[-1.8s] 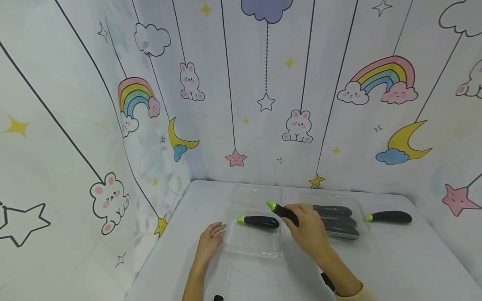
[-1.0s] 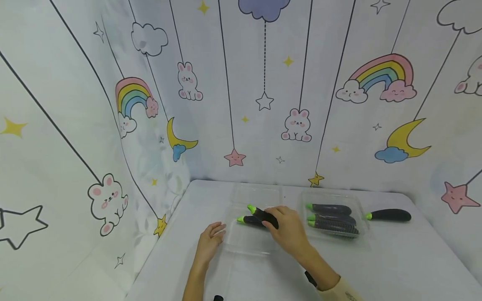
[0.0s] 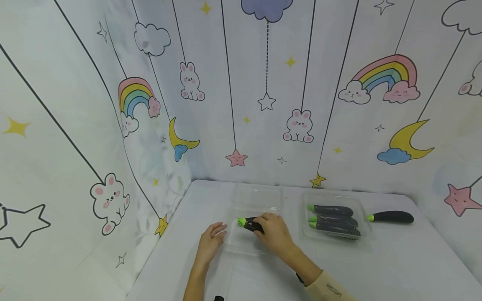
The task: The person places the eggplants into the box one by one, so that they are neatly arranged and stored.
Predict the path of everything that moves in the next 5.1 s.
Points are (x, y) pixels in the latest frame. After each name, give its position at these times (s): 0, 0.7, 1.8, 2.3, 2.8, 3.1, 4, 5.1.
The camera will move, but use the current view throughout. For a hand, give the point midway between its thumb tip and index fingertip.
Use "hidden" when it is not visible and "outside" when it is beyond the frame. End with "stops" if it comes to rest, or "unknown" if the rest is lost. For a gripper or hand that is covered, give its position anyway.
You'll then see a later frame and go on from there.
right hand: (255, 228) (257, 233) (272, 221) (288, 215) (306, 212) (317, 210) (346, 211) (379, 213)

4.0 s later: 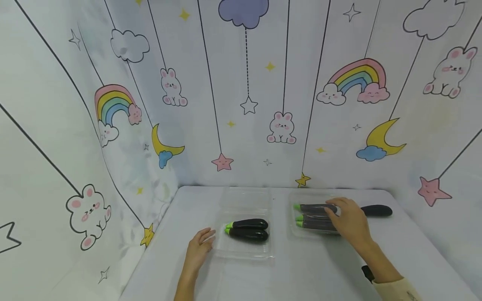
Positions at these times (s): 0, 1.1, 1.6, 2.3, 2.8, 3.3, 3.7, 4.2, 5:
dark purple eggplant with green stem: (374, 211) (374, 211) (370, 211) (372, 213) (373, 212) (375, 206) (372, 204) (366, 200) (353, 196)
right hand: (329, 208) (360, 208) (367, 211) (368, 214) (371, 212) (372, 206) (370, 203) (365, 197) (352, 194)

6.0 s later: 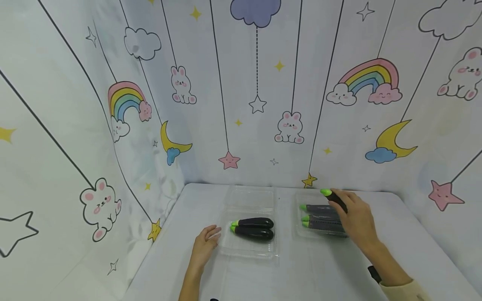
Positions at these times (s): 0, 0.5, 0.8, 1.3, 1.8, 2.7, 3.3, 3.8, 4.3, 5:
dark purple eggplant with green stem: (338, 201) (327, 204) (320, 205) (310, 209) (299, 213) (278, 219) (267, 221) (256, 227) (251, 233) (247, 240)
right hand: (334, 199) (322, 201) (315, 202) (305, 206) (293, 210) (271, 217) (260, 219) (250, 224) (245, 232) (245, 240)

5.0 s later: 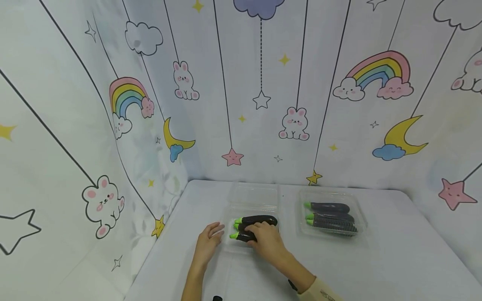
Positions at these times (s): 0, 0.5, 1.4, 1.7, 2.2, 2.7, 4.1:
left hand: (221, 230) (221, 231) (220, 223) (220, 214) (222, 208) (227, 206) (226, 206)
right hand: (248, 238) (250, 242) (268, 215) (277, 206) (285, 206) (283, 208) (282, 211)

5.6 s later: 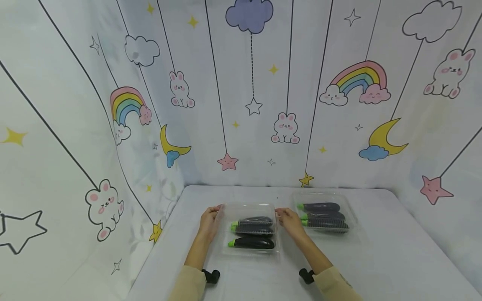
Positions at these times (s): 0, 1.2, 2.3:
left hand: (221, 210) (214, 231) unknown
right hand: (280, 213) (282, 236) unknown

